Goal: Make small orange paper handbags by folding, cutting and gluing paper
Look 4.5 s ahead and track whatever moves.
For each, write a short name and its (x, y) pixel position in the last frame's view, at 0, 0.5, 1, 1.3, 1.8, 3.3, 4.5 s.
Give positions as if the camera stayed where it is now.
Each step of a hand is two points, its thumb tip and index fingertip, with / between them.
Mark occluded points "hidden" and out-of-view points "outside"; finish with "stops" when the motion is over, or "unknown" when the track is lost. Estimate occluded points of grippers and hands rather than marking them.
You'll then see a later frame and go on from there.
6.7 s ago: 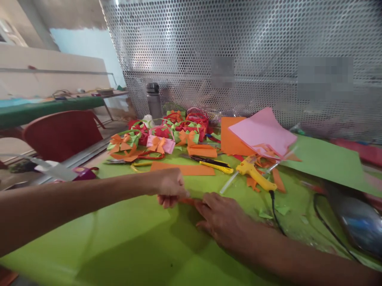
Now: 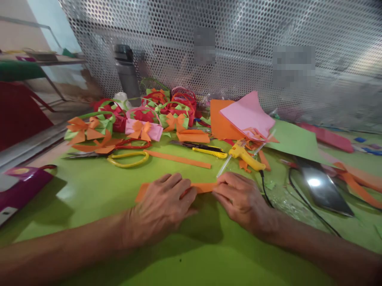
wide orange paper strip: (196, 188) (194, 192) (192, 190) (192, 189) (191, 190) (188, 188) (191, 188)
left hand: (192, 200)/(189, 196) (184, 195)/(180, 207) (179, 189)/(176, 200) (180, 188)/(175, 197) (176, 194)/(173, 198) (176, 190)/(203, 185) (175, 190)/(189, 192)
right hand: (218, 190)/(216, 198) (216, 196)/(219, 200) (217, 187)/(222, 196) (217, 187)/(223, 195) (218, 187)/(223, 195) (222, 186)/(220, 188) (245, 198)/(229, 191)

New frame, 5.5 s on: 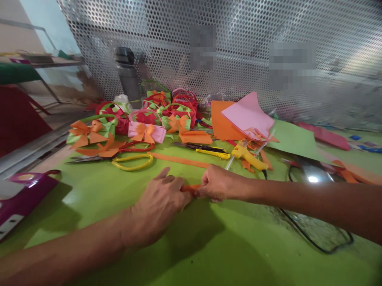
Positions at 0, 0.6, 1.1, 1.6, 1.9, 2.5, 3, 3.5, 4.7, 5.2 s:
wide orange paper strip: (190, 189) (195, 190) (202, 188) (205, 192) (200, 192) (198, 193) (197, 193) (197, 193) (203, 193) (198, 192)
left hand: (181, 197)/(184, 203) (179, 192)/(183, 204) (189, 187)/(196, 197) (200, 188)/(205, 191) (187, 188)/(183, 197) (183, 184)/(175, 196) (181, 187)/(175, 196) (180, 190)/(174, 196) (174, 197)/(204, 196) (135, 200)/(157, 196)
right hand: (197, 196)/(210, 199) (233, 192)/(246, 200) (241, 177)/(242, 184) (221, 196)/(223, 198) (222, 197)/(223, 199) (220, 198)/(222, 199) (221, 197)/(223, 199) stops

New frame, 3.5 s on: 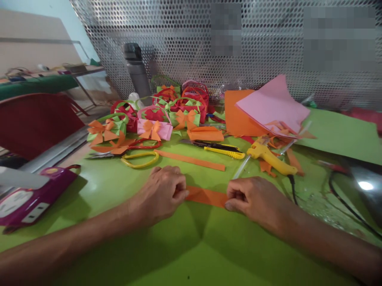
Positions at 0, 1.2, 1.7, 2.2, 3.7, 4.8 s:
wide orange paper strip: (202, 196) (208, 196) (203, 195) (216, 201) (222, 197) (203, 191)
left hand: (183, 191)/(177, 197) (177, 198)/(209, 200) (137, 198)/(160, 195) (271, 169)/(274, 184) (224, 209)/(202, 208) (166, 184)/(151, 188)

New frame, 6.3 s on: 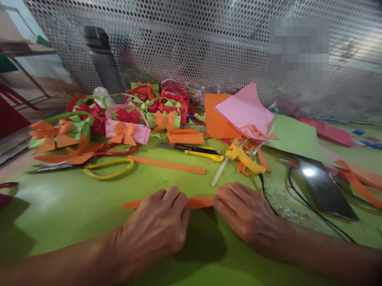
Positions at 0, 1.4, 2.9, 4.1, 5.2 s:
wide orange paper strip: (191, 203) (189, 199) (188, 196) (188, 198) (194, 203)
left hand: (178, 212)/(179, 218) (178, 194)/(173, 205) (178, 196)/(204, 198) (176, 204)/(178, 209) (182, 209)/(192, 207)
right hand: (223, 207)/(215, 206) (224, 191)/(229, 201) (232, 186)/(231, 193) (196, 201)/(219, 204) (200, 204)/(214, 212)

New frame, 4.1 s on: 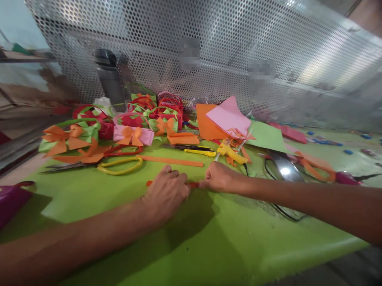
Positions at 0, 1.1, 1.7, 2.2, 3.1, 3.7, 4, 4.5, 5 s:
wide orange paper strip: (192, 184) (196, 188) (199, 188) (198, 188) (196, 188) (193, 189) stops
left hand: (182, 189)/(184, 195) (187, 193)/(195, 192) (187, 192)/(192, 191) (184, 191)/(191, 193) (184, 183)/(184, 191) (174, 186)/(175, 194) (173, 188)/(172, 197) (174, 182)/(169, 192) (174, 184)/(167, 191)
right hand: (198, 186)/(216, 185) (201, 188)/(213, 192) (215, 185)/(226, 188) (229, 184)/(241, 187) (212, 187)/(215, 188) (210, 188)/(214, 191) stops

